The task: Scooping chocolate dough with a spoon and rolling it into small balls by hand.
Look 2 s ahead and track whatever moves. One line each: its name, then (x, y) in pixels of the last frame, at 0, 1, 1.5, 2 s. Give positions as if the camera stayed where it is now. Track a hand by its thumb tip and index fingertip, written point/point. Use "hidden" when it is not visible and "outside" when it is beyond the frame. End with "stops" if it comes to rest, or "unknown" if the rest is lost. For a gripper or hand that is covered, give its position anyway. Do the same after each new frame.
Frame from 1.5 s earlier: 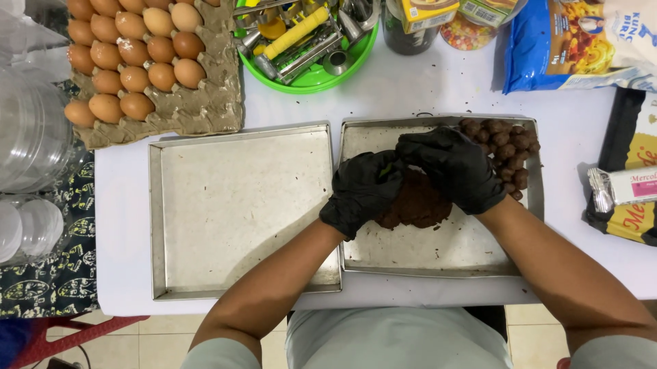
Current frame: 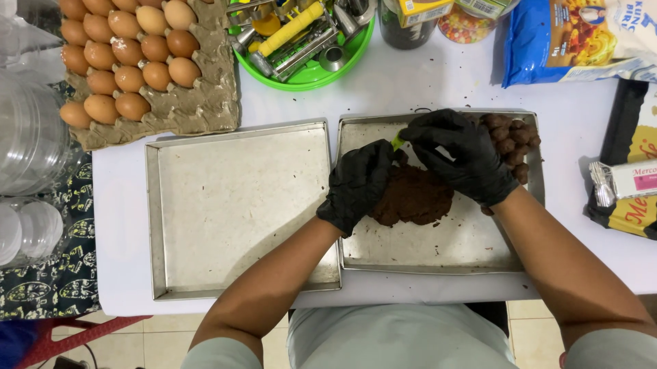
small piece of chocolate dough: hidden (424, 137) (416, 138) (407, 139)
right hand: (419, 141)/(407, 136) (416, 144)/(418, 128) (414, 142)/(412, 133) (409, 147)/(408, 120)

